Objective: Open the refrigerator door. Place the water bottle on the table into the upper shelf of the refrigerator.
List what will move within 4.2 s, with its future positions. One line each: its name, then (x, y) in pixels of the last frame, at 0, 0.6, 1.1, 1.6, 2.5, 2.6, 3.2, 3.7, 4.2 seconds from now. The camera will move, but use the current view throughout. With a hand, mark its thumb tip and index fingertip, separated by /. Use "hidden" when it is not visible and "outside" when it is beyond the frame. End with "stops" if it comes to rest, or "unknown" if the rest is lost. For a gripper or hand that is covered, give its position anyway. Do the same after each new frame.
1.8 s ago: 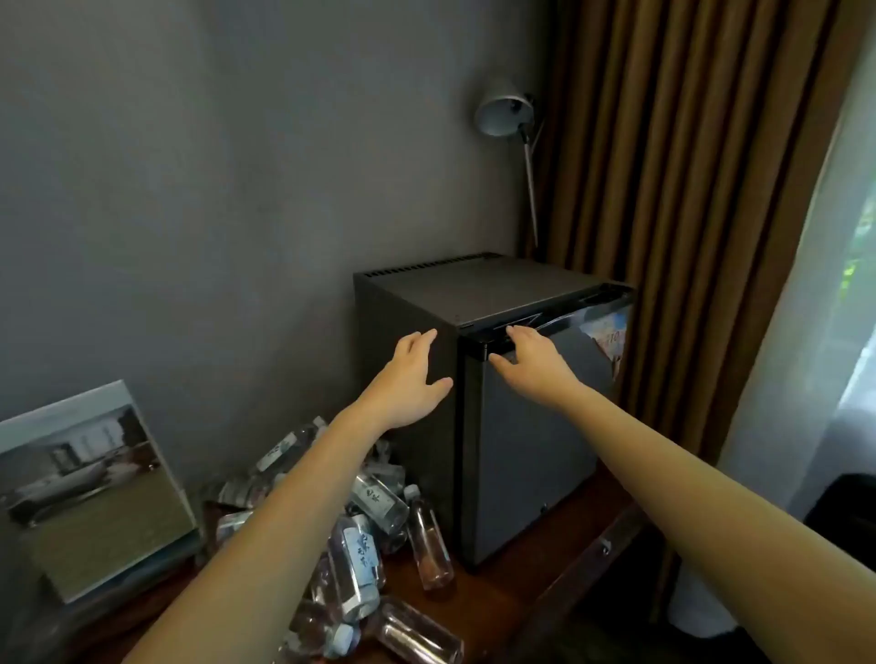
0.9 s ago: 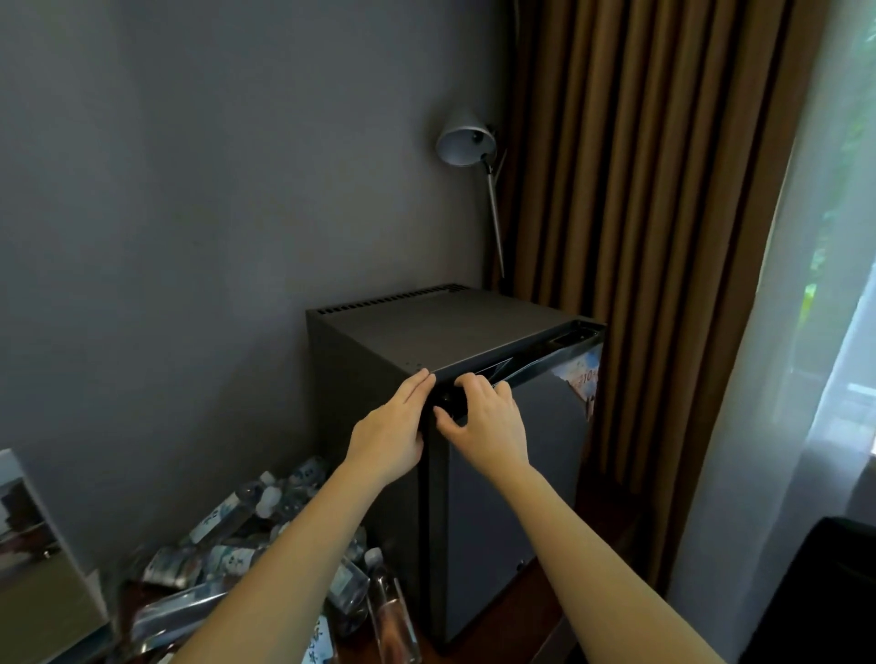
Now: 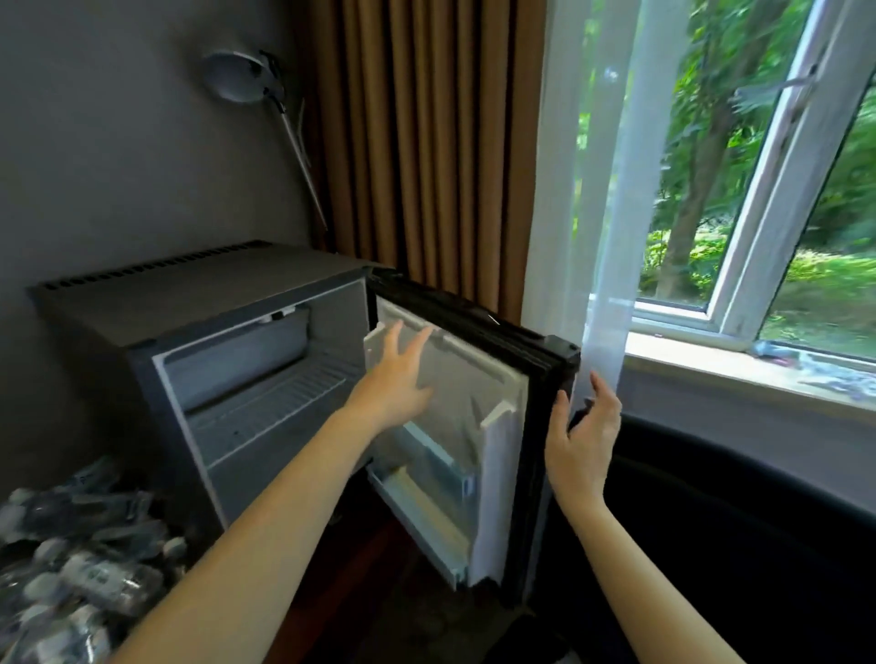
mini fridge door: (458, 431) (478, 419) (491, 419) (440, 341) stops
clear water bottle with white and teal label: hidden hidden hidden hidden outside outside (92, 653) (317, 449) (343, 409)
left hand: (431, 385)/(429, 321) (459, 374)/(452, 325) (411, 414)/(402, 378) (187, 528)/(185, 499) outside/(7, 662) (55, 658)/outside (140, 642)/(30, 660) (334, 464)/(278, 438) (355, 429)/(308, 393)
right hand: (560, 394)/(587, 371) (574, 392)/(605, 363) (581, 390)/(613, 374) (327, 397)/(347, 370) (91, 651)/outside (114, 654)/outside (112, 652)/(78, 658) (300, 477)/(289, 438) (336, 432)/(329, 399)

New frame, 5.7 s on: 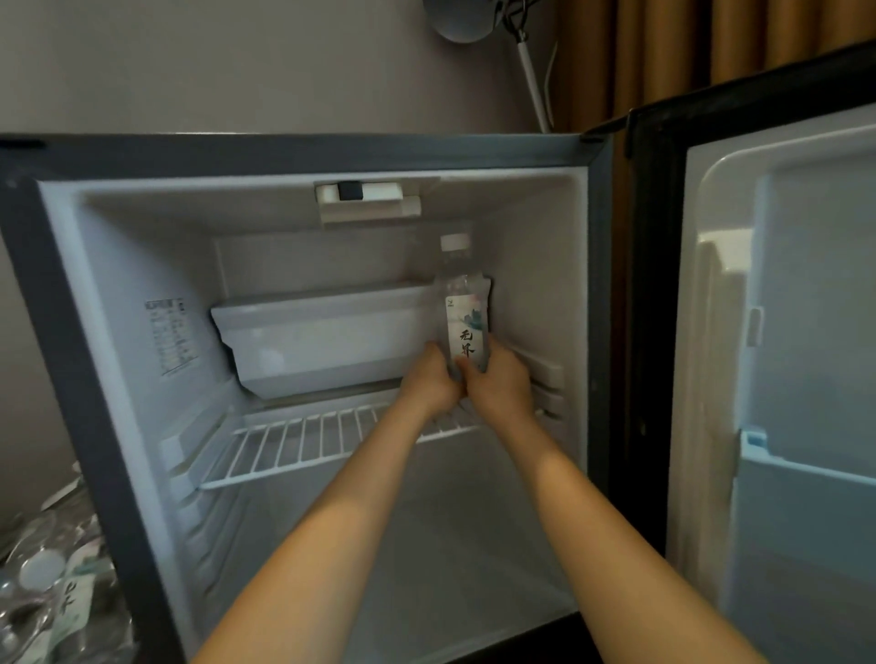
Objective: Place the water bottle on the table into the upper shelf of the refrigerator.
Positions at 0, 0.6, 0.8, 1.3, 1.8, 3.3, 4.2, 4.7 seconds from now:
clear water bottle with white and teal label: outside outside outside outside outside (96, 595) (427, 325) (405, 324)
left hand: (470, 367)/(447, 353) (464, 387)/(453, 383) (430, 393)/(435, 381) outside/(32, 575) outside outside/(83, 592) (425, 348)/(402, 308) (412, 364)/(389, 312)
right hand: (463, 359)/(471, 336) (479, 378)/(482, 355) (484, 380)/(486, 366) outside outside outside/(181, 578) (424, 370)/(444, 317) (407, 371)/(424, 305)

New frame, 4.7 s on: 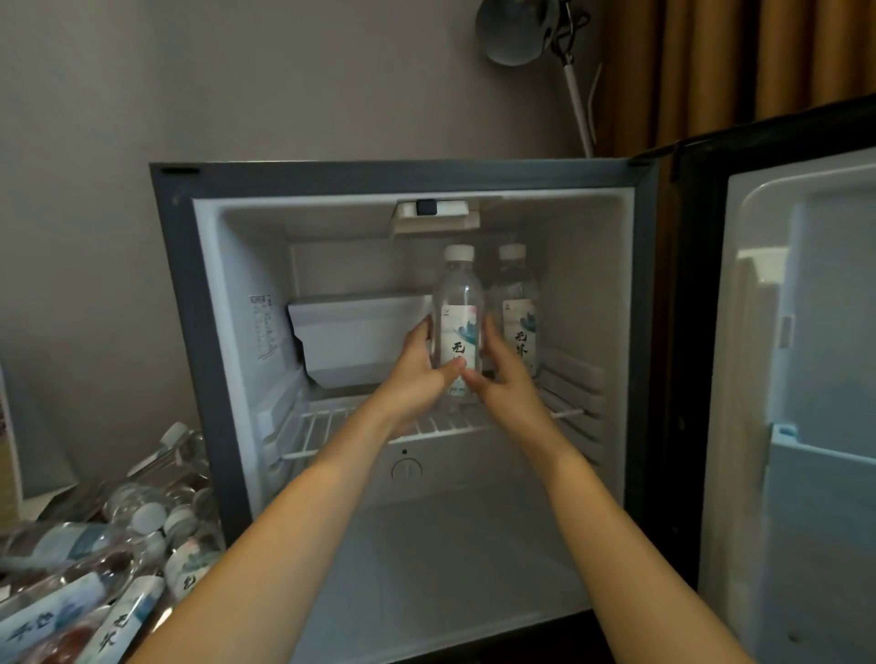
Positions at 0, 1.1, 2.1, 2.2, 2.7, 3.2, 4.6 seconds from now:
clear water bottle with white and teal label: (458, 324) (479, 318) stops
clear water bottle with white and teal label: hidden hidden hidden hidden outside outside (311, 622)
left hand: (463, 361)/(442, 314) (487, 358)/(468, 339) (390, 371)/(413, 371) (334, 417)/(358, 422) outside outside (283, 566)/(308, 526)
right hand: (459, 367)/(476, 308) (494, 376)/(496, 336) (418, 417)/(414, 421) (361, 472)/(355, 476) outside outside outside/(312, 599)

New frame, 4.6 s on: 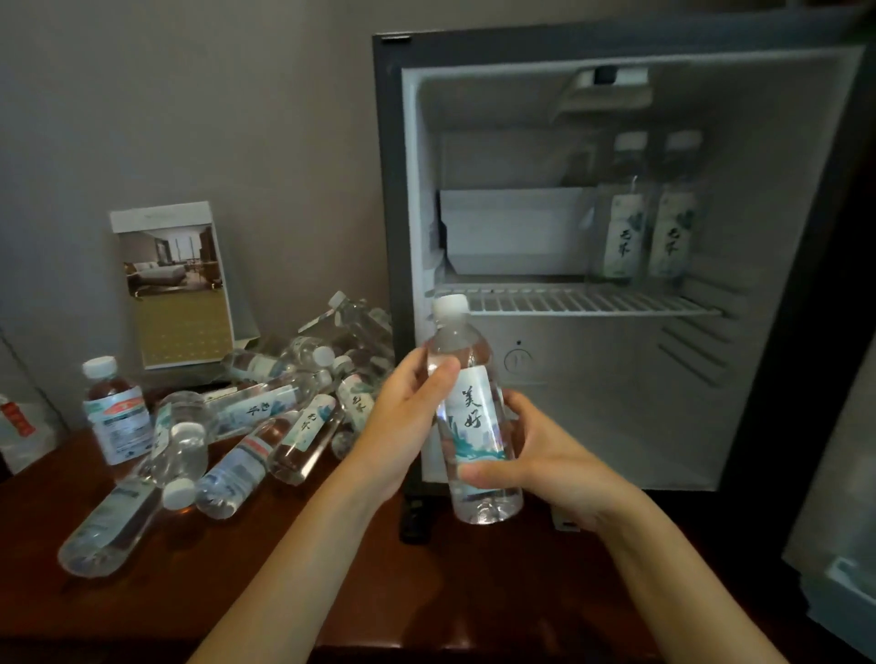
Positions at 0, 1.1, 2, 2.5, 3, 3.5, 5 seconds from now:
clear water bottle with white and teal label: (471, 411) (585, 212) (569, 214) stops
clear water bottle with white and teal label: (357, 397) (357, 397) (357, 397) (357, 397) (353, 395) (350, 392) (322, 454)
left hand: (460, 362)/(473, 346) (583, 241)/(562, 202) (592, 264)/(543, 249) (567, 269)/(527, 227) (358, 362)/(364, 352) (311, 472)/(318, 460) (305, 450)/(325, 445)
right hand: (458, 482)/(467, 402) (556, 265)/(575, 218) (599, 281)/(576, 272) (591, 286)/(579, 271) (413, 395)/(398, 399) (334, 425)/(353, 386) (303, 508)/(340, 462)

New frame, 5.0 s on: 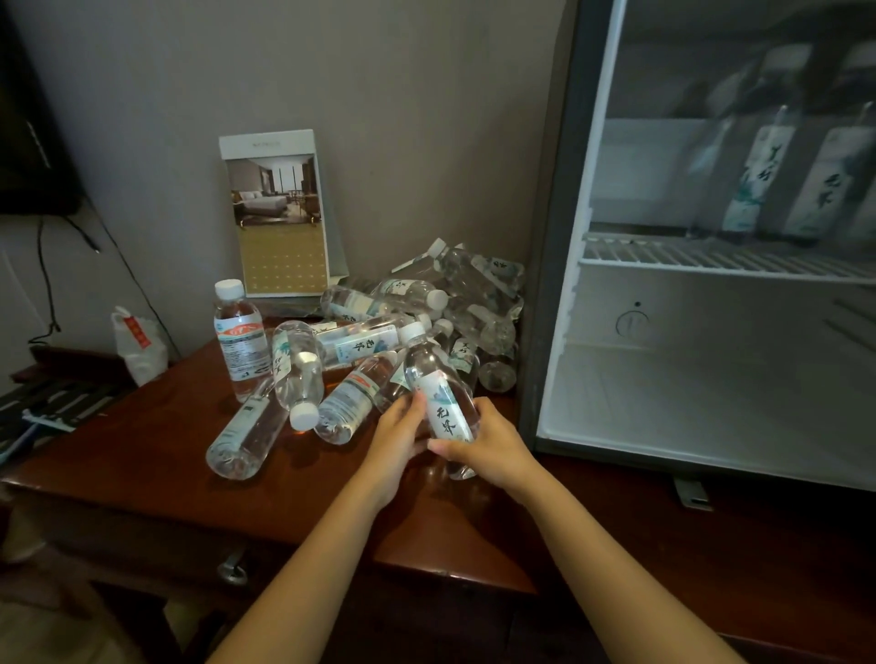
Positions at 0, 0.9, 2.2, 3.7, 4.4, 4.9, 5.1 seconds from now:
clear water bottle with white and teal label: (441, 397) (626, 353) (687, 161) (692, 152) stops
clear water bottle with white and teal label: (414, 371) (414, 371) (414, 371) (421, 361) (417, 366) (443, 375) (437, 381)
left hand: (425, 391)/(444, 388) (635, 346)/(625, 311) (678, 195)/(668, 165) (414, 376)/(396, 357) (415, 403)/(388, 358) (424, 439)/(409, 371) (432, 444)/(413, 381)
right hand: (424, 447)/(454, 407) (593, 417)/(623, 353) (698, 224)/(696, 219) (453, 396)/(439, 388) (396, 388)/(401, 386) (407, 425)/(413, 383) (415, 422)/(427, 387)

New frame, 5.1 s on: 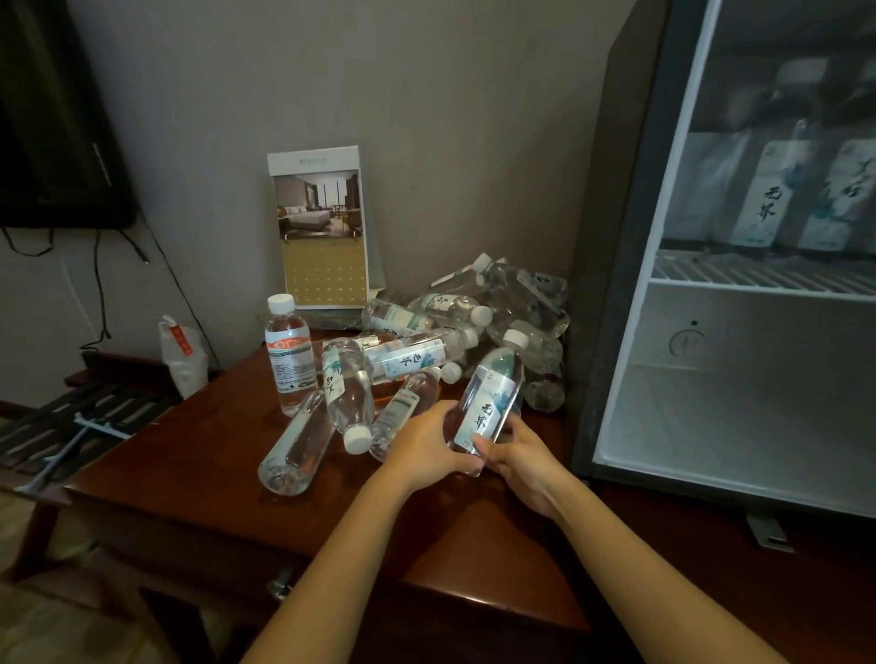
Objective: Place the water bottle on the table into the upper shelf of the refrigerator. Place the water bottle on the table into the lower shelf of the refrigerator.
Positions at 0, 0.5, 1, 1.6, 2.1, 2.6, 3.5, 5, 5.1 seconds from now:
clear water bottle with white and teal label: (487, 401) (484, 395) (629, 288) (808, 169) (761, 175) (730, 169) (709, 165) hidden hidden
left hand: (484, 467)/(461, 400) (508, 475)/(472, 403) (674, 385)/(596, 300) (829, 271)/(752, 185) (782, 248)/(708, 179) (733, 238)/(666, 179) (700, 254)/(647, 196) (378, 421)/(331, 396) (375, 420)/(327, 399)
right hand: (467, 443)/(476, 407) (481, 438)/(476, 393) (634, 356)/(624, 298) (802, 230)/(817, 155) (760, 228)/(769, 185) (774, 265)/(739, 216) (740, 255)/(723, 206) (407, 438)/(386, 423) (396, 439)/(378, 416)

